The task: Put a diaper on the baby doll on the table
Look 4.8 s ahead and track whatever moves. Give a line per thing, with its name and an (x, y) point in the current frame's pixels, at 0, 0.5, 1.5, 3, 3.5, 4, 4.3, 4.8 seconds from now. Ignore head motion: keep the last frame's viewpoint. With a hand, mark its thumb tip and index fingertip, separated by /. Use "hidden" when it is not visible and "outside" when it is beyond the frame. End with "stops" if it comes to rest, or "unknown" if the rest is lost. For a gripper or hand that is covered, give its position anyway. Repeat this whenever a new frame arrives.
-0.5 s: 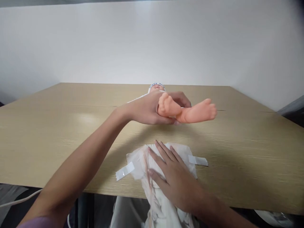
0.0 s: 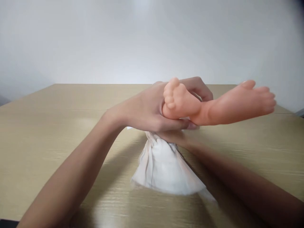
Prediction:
baby doll in white outfit: (178, 114) (174, 113) (163, 117) (160, 112) (160, 112) (160, 113) stops
white disposable diaper: hidden hidden (167, 148) (162, 117) (161, 116) (162, 116) (161, 116) (159, 119)
left hand: (193, 126)/(210, 107) (187, 131)/(205, 111) (133, 159)/(153, 155) (154, 99)/(149, 105) (154, 97)/(151, 105) (154, 98)/(152, 104) (153, 97)/(152, 104) (153, 99)/(152, 110)

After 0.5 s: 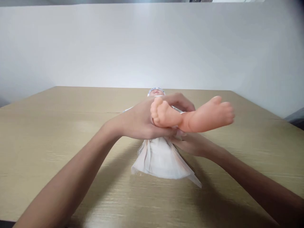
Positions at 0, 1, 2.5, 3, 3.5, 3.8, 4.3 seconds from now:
baby doll in white outfit: (169, 118) (160, 121) (158, 116) (158, 116) (158, 117) stops
white disposable diaper: hidden (163, 151) (159, 121) (159, 120) (159, 120) (159, 120) (156, 123)
left hand: (179, 135)/(194, 118) (131, 162)/(150, 157) (152, 104)/(147, 109) (152, 103)/(149, 109) (152, 103)/(150, 108) (151, 103)/(150, 108) (151, 104)/(150, 114)

